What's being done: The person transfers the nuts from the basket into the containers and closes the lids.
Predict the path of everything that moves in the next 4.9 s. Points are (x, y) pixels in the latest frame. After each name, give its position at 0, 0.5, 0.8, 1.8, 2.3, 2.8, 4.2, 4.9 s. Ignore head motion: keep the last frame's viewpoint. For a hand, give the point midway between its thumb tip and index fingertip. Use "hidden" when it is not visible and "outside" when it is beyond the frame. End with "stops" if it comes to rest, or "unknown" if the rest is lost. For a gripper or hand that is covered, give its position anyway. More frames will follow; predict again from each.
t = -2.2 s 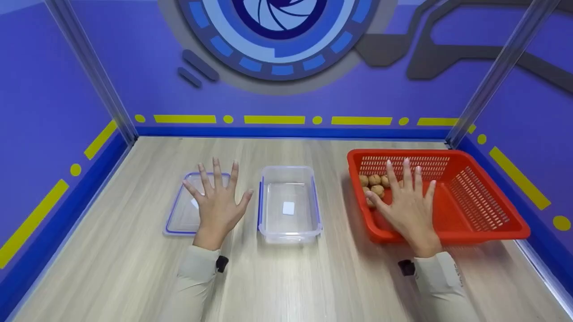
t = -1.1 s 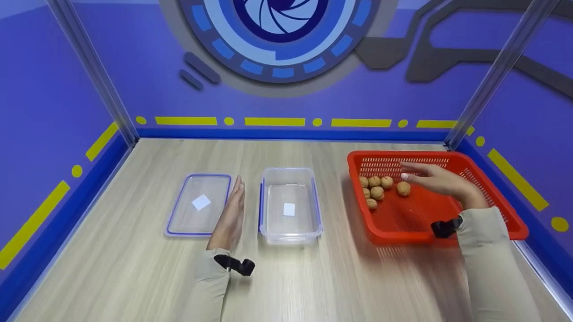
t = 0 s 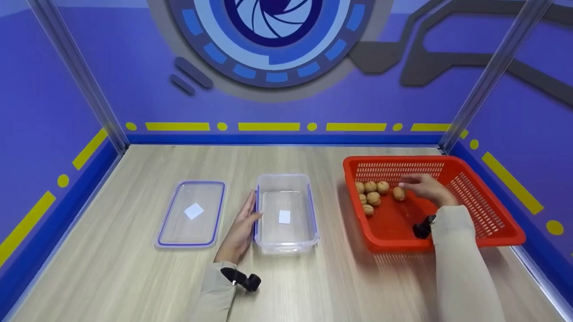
walnut: (399, 193) (399, 193) (398, 195) (400, 198) (398, 192) (384, 180) (295, 178) (274, 191)
right hand: (401, 184) (402, 190) (400, 196) (402, 201) (399, 193) (385, 181) (298, 180) (277, 192)

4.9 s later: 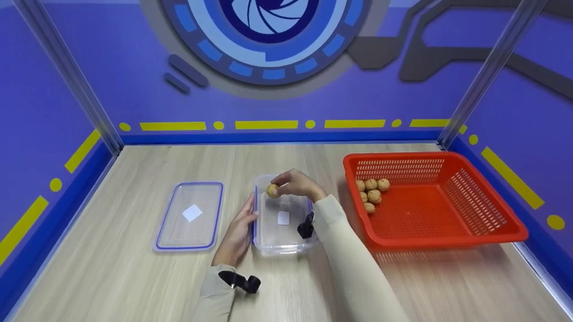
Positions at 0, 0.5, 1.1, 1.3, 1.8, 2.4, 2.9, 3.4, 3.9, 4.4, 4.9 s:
walnut: (273, 191) (268, 198) (267, 203) stops
right hand: (277, 192) (272, 200) (272, 202) (273, 200) (282, 183) (308, 170) (335, 167) (360, 169) (376, 177) (385, 183) (385, 188)

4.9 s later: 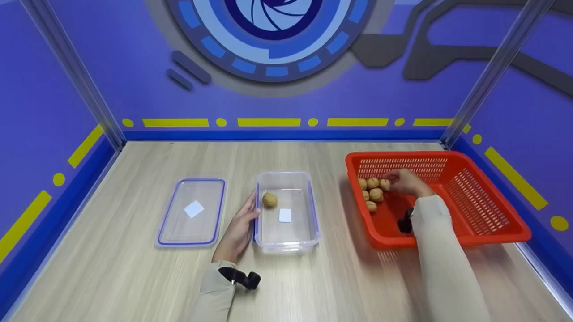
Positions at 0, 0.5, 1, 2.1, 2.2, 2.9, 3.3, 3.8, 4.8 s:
walnut: (385, 184) (386, 189) (386, 182) (374, 166) (370, 165) (335, 167) (314, 171) (294, 176) (281, 188)
right hand: (388, 187) (387, 192) (386, 185) (374, 170) (371, 168) (338, 170) (316, 174) (296, 179) (285, 191)

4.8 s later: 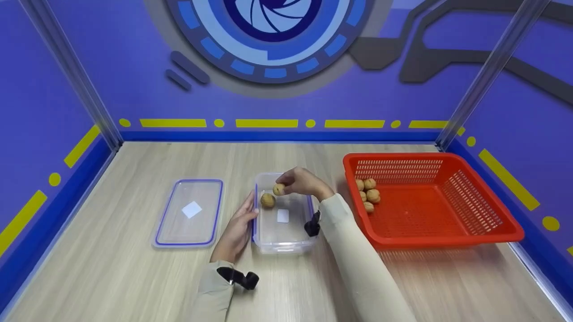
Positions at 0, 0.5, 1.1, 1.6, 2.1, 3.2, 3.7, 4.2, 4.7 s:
walnut: (279, 189) (280, 195) (281, 202) (290, 204) stops
right hand: (283, 192) (284, 197) (284, 203) (286, 199) (287, 192) (349, 180) (370, 186) (377, 193) (377, 199)

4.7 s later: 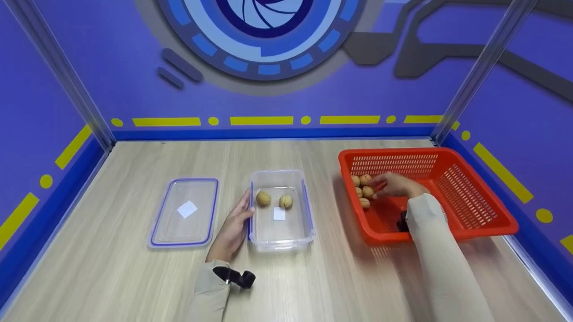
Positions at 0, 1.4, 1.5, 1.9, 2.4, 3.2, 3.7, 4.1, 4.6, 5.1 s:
walnut: (368, 191) (370, 195) (370, 195) (367, 189) (365, 178) (346, 166) (322, 171) (309, 176) (291, 183) (277, 191)
right hand: (373, 194) (371, 198) (371, 198) (369, 192) (367, 182) (348, 170) (324, 176) (311, 181) (293, 188) (280, 195)

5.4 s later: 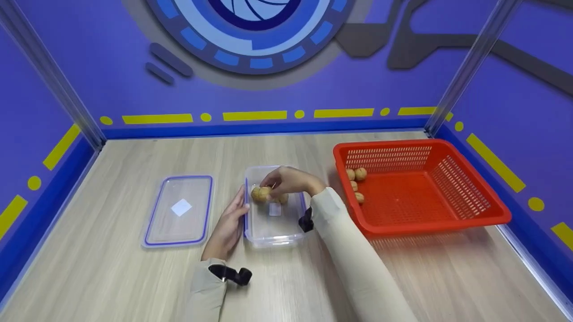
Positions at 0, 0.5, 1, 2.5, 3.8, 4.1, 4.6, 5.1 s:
walnut: (266, 192) (261, 203) (262, 211) stops
right hand: (268, 196) (264, 206) (266, 213) (278, 192) (334, 159) (345, 162) (359, 168) (365, 174)

